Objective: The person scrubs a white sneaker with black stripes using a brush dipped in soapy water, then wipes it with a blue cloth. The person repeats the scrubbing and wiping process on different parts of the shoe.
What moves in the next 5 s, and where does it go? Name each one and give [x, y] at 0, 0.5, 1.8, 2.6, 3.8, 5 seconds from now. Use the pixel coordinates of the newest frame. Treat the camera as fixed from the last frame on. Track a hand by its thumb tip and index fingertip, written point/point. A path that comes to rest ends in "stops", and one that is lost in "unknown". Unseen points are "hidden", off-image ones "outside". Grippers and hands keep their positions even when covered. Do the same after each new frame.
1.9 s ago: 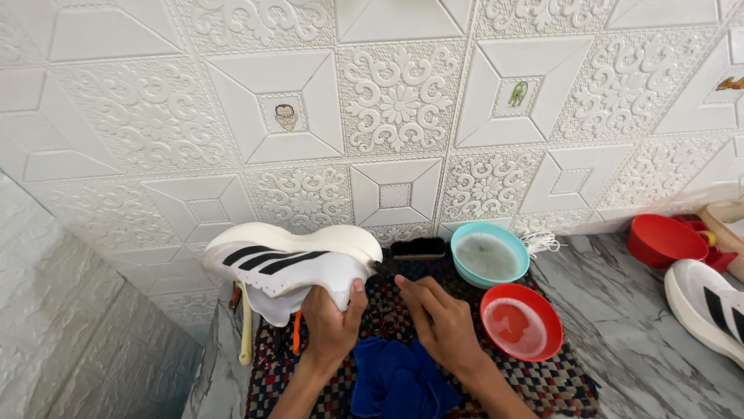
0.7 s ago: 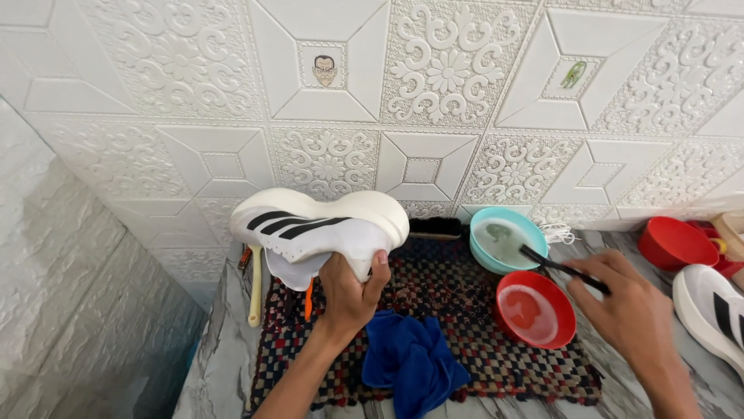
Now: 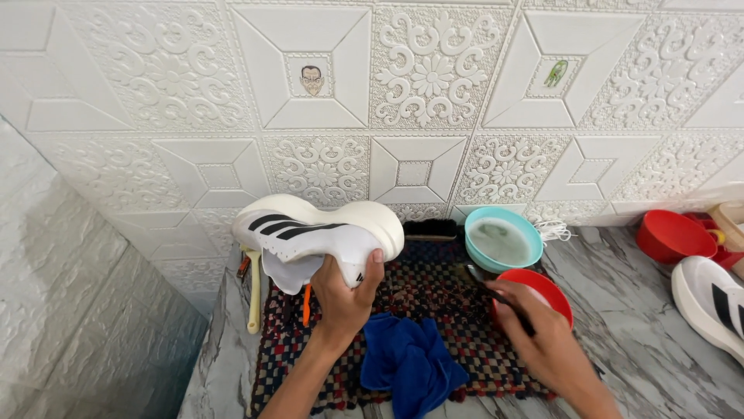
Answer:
white sneaker with black stripes: [317, 236] [317, 235] [311, 232] [320, 232] [346, 237] [344, 232]
small black scrubbing brush: [500, 297] [428, 282] [417, 257] [423, 254] [455, 258] [464, 241]
left hand: [379, 255]/[365, 241] [374, 256]/[366, 253] [354, 238]/[351, 241] [357, 236]/[357, 244] [381, 262]/[380, 261] [374, 260]/[372, 252]
right hand: [497, 310]/[486, 285] [422, 289]/[422, 267] [414, 258]/[413, 263] [418, 249]/[418, 261] [431, 268]/[447, 266] [438, 247]/[456, 250]

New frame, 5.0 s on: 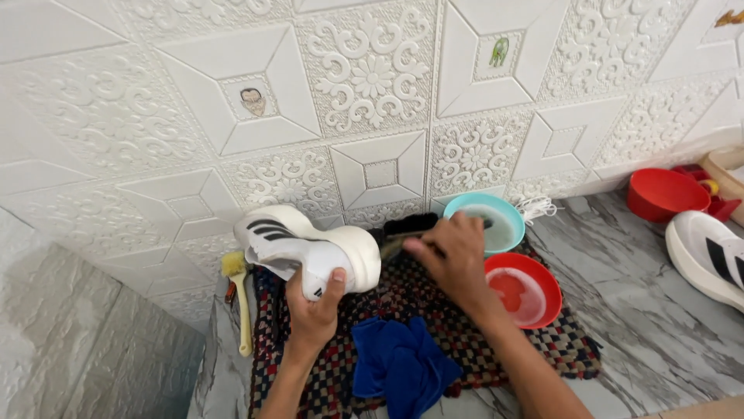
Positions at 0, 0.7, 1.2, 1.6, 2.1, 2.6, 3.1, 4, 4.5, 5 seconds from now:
white sneaker with black stripes: [307, 248] [310, 247] [311, 248] [310, 249] [310, 250] [311, 250] [311, 253] [326, 289] [334, 290] [368, 308]
small black scrubbing brush: [432, 237] [441, 251] [432, 250] [440, 253] [425, 261] [420, 265] [420, 268] [431, 244] [458, 225] [508, 227]
left hand: [339, 271]/[341, 262] [345, 270]/[344, 274] [348, 272]/[346, 274] [344, 270]/[343, 274] [345, 270]/[344, 275] [346, 264]/[340, 284] [348, 264]/[340, 290] [339, 225]/[323, 241] [330, 235]/[322, 252] [379, 279]/[376, 258]
right hand: [406, 247]/[427, 247] [412, 271]/[436, 262] [396, 272]/[421, 258] [407, 274]/[431, 263] [389, 278]/[417, 269] [381, 280]/[411, 273] [387, 278]/[411, 277] [416, 242]/[427, 245] [445, 221]/[454, 221] [509, 226]/[504, 222]

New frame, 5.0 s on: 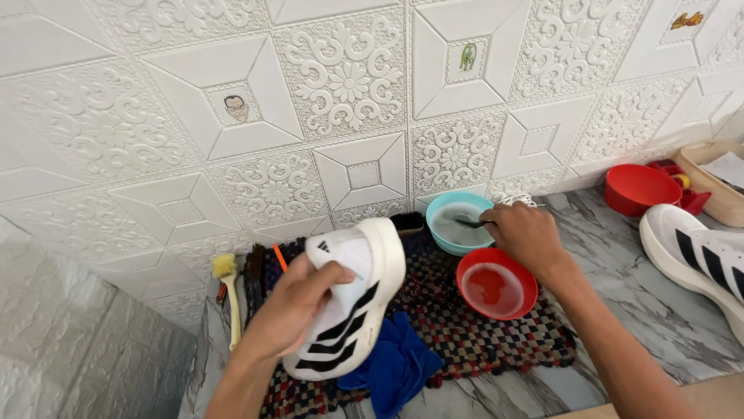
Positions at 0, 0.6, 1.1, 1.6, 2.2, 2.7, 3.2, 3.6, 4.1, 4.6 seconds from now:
white sneaker with black stripes: [345, 300] [356, 318] [328, 319] [308, 317] [303, 310] [305, 312] [299, 309] stops
small black scrubbing brush: [487, 223] [507, 274] [485, 260] [435, 241] [430, 236] [428, 247] [417, 260] [427, 240] [428, 240] [411, 276]
left hand: [354, 272]/[355, 254] [393, 273]/[361, 299] [405, 292]/[381, 303] [384, 289]/[370, 297] [373, 289]/[356, 301] [375, 293]/[361, 299] [371, 298]/[355, 303] [370, 297]/[353, 304] [369, 293]/[352, 298] [365, 298]/[351, 299]
right hand: [487, 222]/[484, 219] [516, 284]/[517, 264] [480, 258]/[484, 256] [410, 243]/[437, 264] [407, 226]/[429, 247] [404, 243]/[424, 260] [393, 258]/[414, 270] [407, 233]/[427, 254] [406, 233]/[425, 254] [380, 275]/[400, 290]

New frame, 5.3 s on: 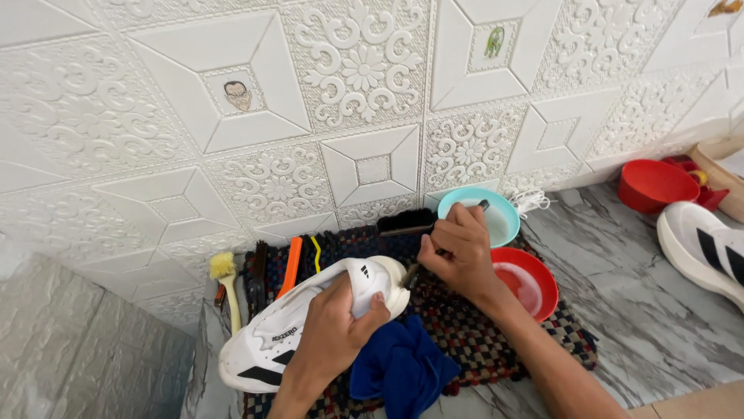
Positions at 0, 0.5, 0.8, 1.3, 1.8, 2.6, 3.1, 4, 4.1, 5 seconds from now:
white sneaker with black stripes: [312, 325] [310, 328] [313, 328] [319, 343] [320, 339] [311, 343] [313, 343] [316, 334] [317, 333] [305, 340]
small black scrubbing brush: [444, 244] [427, 284] [460, 228] [451, 206] [493, 224] [523, 275] [439, 300] [443, 233] [444, 242] [432, 271]
left hand: [381, 295]/[371, 299] [378, 292]/[367, 298] [370, 288]/[361, 301] [384, 297]/[365, 317] [368, 284]/[355, 302] [367, 274]/[333, 304] [371, 275]/[334, 301] [358, 271]/[324, 300] [363, 272]/[323, 299] [364, 270]/[339, 297]
right hand: [424, 232]/[449, 256] [395, 282]/[413, 297] [461, 208]/[468, 227] [456, 214]/[456, 205] [492, 224]/[491, 221] [536, 292]/[534, 271] [423, 316]/[431, 301] [419, 251]/[424, 245] [429, 248]/[434, 249] [408, 292]/[416, 283]

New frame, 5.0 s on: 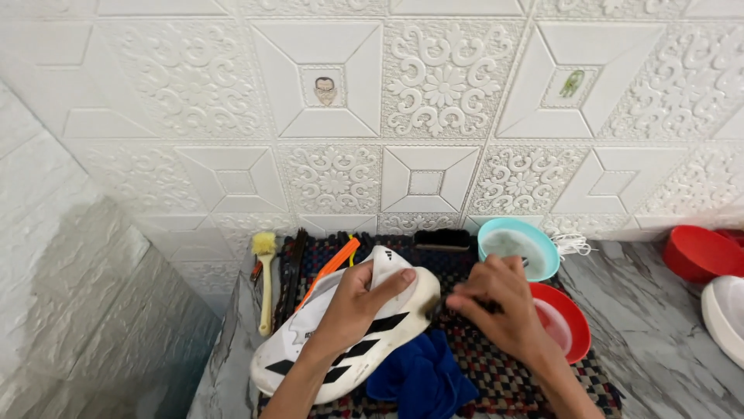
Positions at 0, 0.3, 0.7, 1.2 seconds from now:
small black scrubbing brush: [474, 289] [478, 294] [488, 273] [481, 292]
left hand: [412, 273]/[384, 294] [412, 272]/[383, 294] [417, 274]/[386, 297] [410, 287]/[376, 310]
right hand: [447, 304]/[457, 297] [444, 309]/[459, 301] [462, 292]/[471, 281] [453, 312]/[465, 303]

